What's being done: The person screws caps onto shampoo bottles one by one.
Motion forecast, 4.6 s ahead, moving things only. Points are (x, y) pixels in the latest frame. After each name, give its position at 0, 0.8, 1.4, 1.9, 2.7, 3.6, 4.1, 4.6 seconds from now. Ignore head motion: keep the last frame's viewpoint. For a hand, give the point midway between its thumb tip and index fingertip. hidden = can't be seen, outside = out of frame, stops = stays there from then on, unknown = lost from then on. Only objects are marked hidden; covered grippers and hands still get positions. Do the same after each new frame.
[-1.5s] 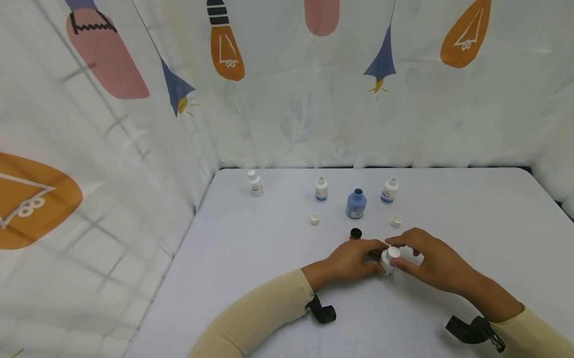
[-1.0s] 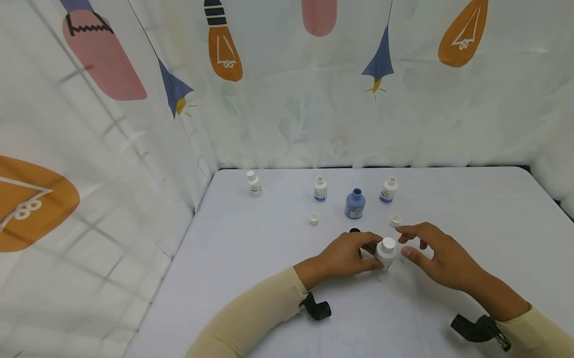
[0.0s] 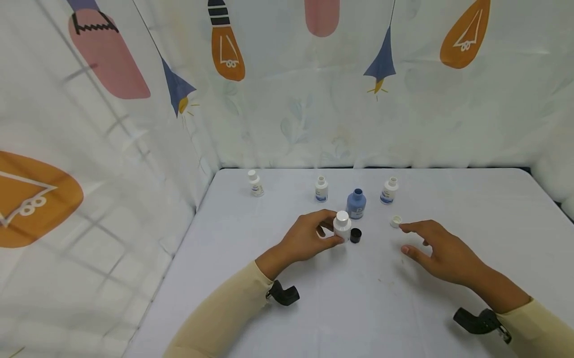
small white capped bottle: (342, 226) (308, 213) (293, 209) (281, 205) (267, 202) (254, 199) stops
left hand: (336, 232) (300, 219) (285, 214) (274, 209) (259, 206) (244, 202) (240, 201) (240, 200)

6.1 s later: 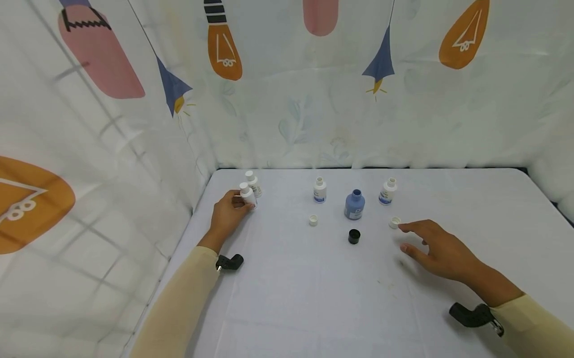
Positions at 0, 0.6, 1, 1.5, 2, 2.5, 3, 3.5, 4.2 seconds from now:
left hand: (237, 200) (234, 203) (258, 207) (290, 209) (313, 210) (333, 209) (339, 206) (344, 206) (347, 204)
right hand: (394, 241) (391, 239) (385, 238) (375, 238) (364, 239) (354, 240) (349, 239) stops

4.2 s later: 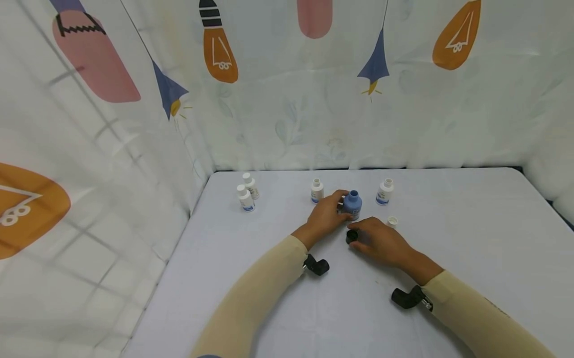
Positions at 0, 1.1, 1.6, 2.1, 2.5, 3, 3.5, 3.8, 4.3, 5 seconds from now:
blue bottle: (352, 206) (352, 212) (352, 224) (354, 232) stops
black bottle cap: (352, 236) (367, 233) (373, 232) (375, 232) (374, 230) (371, 227) (369, 225) (368, 225) (369, 222) (369, 219)
left hand: (344, 205) (343, 212) (344, 224) (346, 232) stops
right hand: (343, 239) (358, 238) (364, 237) (366, 236) (366, 234) (363, 232) (361, 230) (359, 229) (360, 227) (358, 223)

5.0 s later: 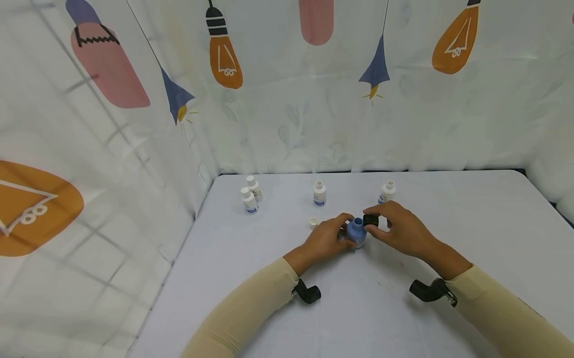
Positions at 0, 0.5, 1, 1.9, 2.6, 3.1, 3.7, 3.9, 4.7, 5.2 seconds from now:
black bottle cap: (370, 220) (365, 219) (360, 218) stops

